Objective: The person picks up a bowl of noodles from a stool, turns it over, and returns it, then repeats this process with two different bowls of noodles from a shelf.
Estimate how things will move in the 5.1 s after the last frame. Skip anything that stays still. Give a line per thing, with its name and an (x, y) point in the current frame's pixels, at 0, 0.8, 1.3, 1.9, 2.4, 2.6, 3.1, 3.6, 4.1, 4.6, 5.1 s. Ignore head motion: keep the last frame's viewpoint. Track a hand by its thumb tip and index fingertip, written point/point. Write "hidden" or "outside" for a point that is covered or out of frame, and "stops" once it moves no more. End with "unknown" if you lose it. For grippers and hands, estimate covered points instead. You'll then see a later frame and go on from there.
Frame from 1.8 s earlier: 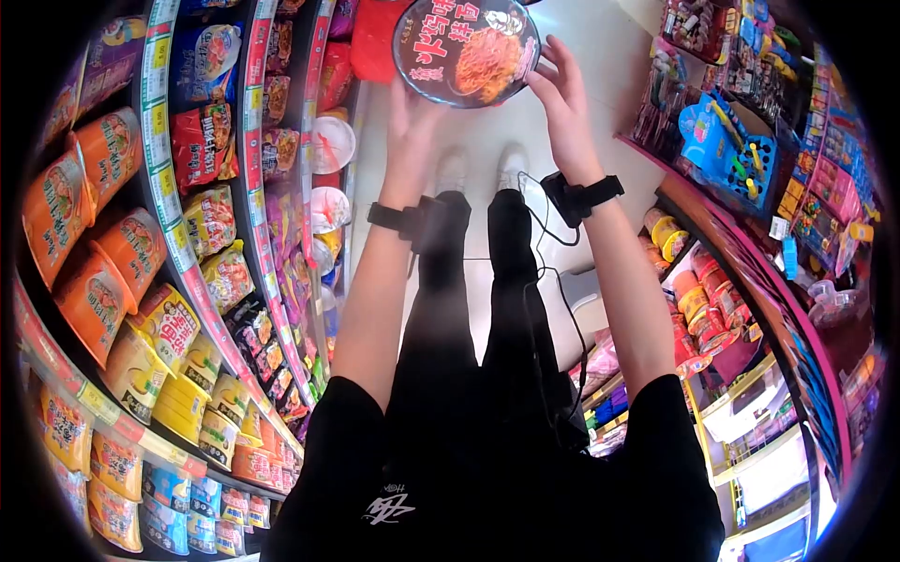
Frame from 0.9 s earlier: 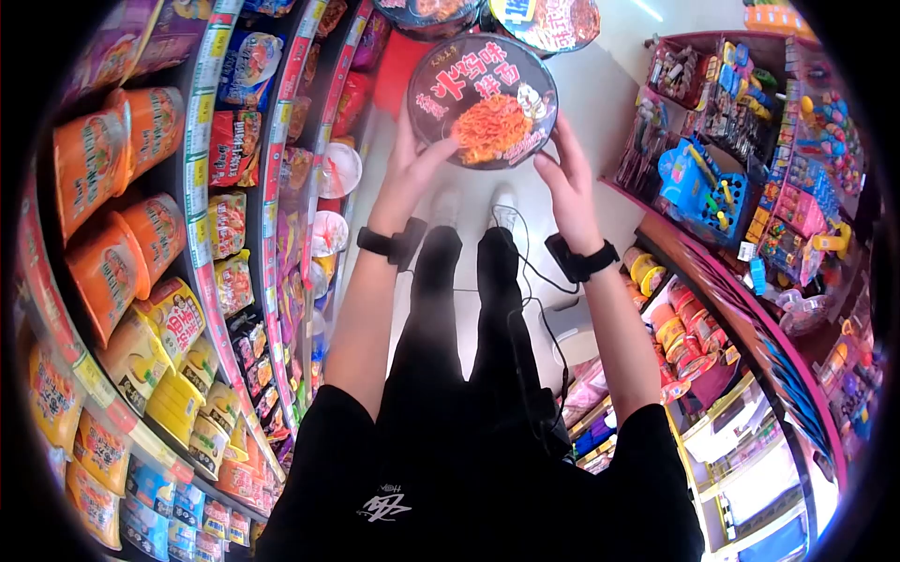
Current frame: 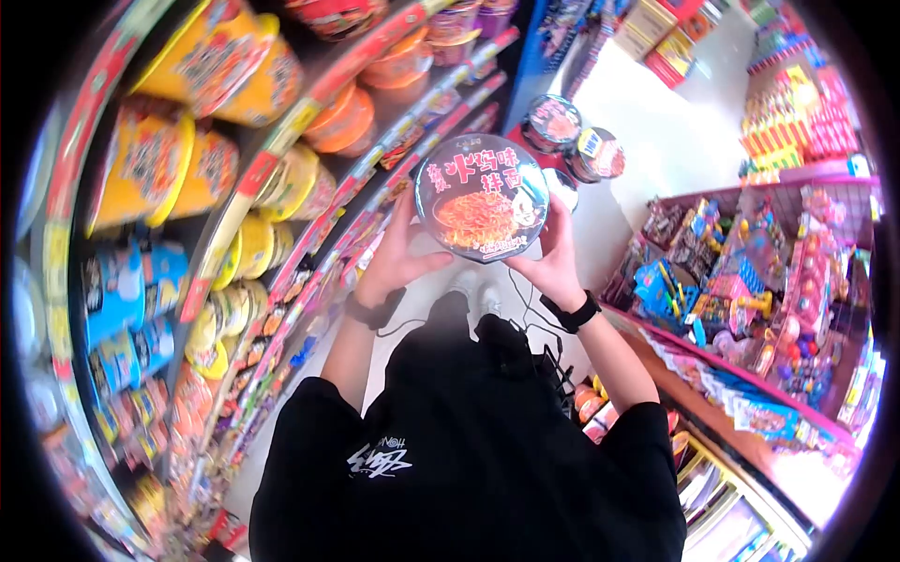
black spicy chicken noodle bowl: (481, 198) (319, 426) (294, 537) outside (222, 546) (208, 543) (184, 529) (163, 518) (149, 509) (138, 499) (134, 486)
left hand: (450, 258)/(421, 181) (351, 462)/(295, 444) (328, 547)/(297, 541) outside (246, 555)/(234, 552) (229, 553)/(219, 549) (204, 540)/(191, 535) (181, 529)/(169, 524) (165, 522)/(156, 518) (151, 512)/(139, 505) (143, 501)/(129, 492)
right hand: (500, 255)/(541, 191) (378, 437)/(330, 382) (333, 542)/(286, 522) (296, 561)/(258, 549) (240, 545)/(208, 532) (224, 542)/(195, 530) (202, 538)/(178, 524) (180, 527)/(157, 511) (160, 514)/(152, 508) (142, 502)/(138, 499) (130, 486)/(125, 482)

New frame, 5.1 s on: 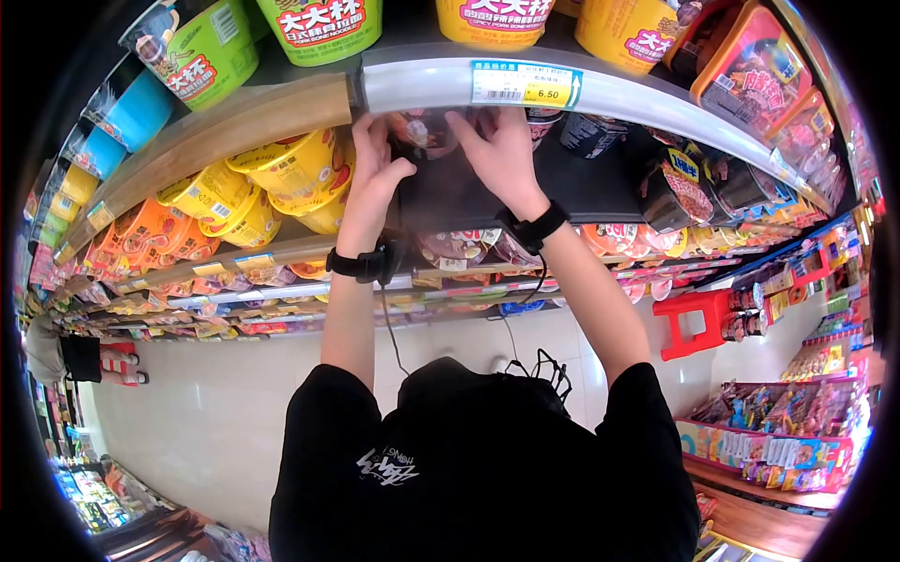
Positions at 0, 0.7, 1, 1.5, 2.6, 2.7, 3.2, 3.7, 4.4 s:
black spicy chicken noodle bowl: (426, 131) (426, 135) (429, 134) (434, 131) (463, 94) stops
left hand: (411, 165)/(388, 108) (409, 156)/(390, 105) (412, 153)/(394, 104) (409, 151)/(397, 113) (701, 330)/(706, 325) (719, 341)/(721, 338) (748, 354)/(749, 355) (769, 335)/(770, 336) (771, 322)/(770, 324)
right hand: (454, 119)/(472, 102) (455, 121)/(462, 100) (450, 130)/(459, 101) (460, 136)/(475, 102) (730, 348)/(732, 341) (741, 365)/(743, 359) (761, 401)/(763, 398) (781, 392)/(783, 389) (779, 369)/(779, 367)

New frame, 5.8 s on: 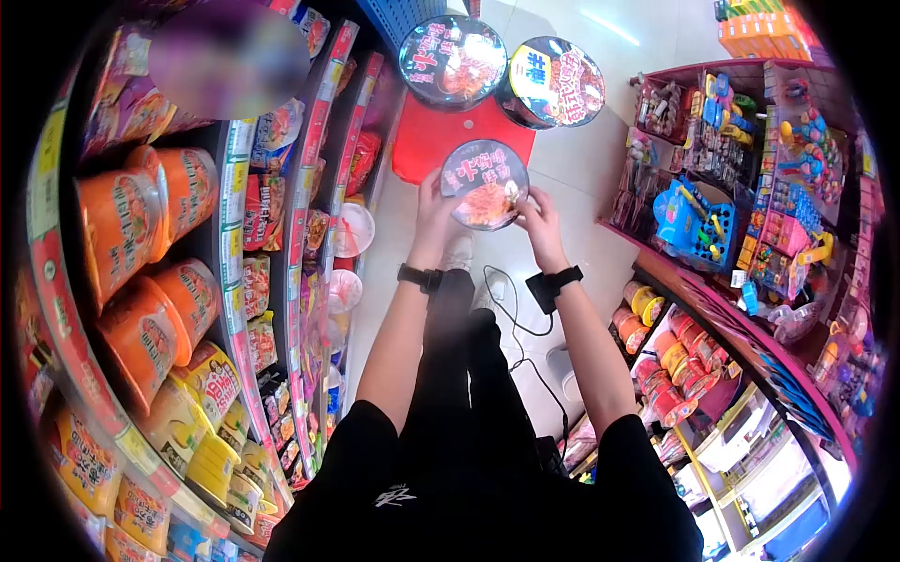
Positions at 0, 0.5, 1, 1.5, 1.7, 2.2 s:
black spicy chicken noodle bowl: (484, 184) (428, 277) (340, 509) outside outside outside
left hand: (456, 197)/(441, 167) (388, 334)/(356, 281) (368, 546)/(305, 521) outside outside outside
right hand: (519, 201)/(518, 188) (489, 310)/(487, 271) (384, 556)/(371, 535) outside outside outside

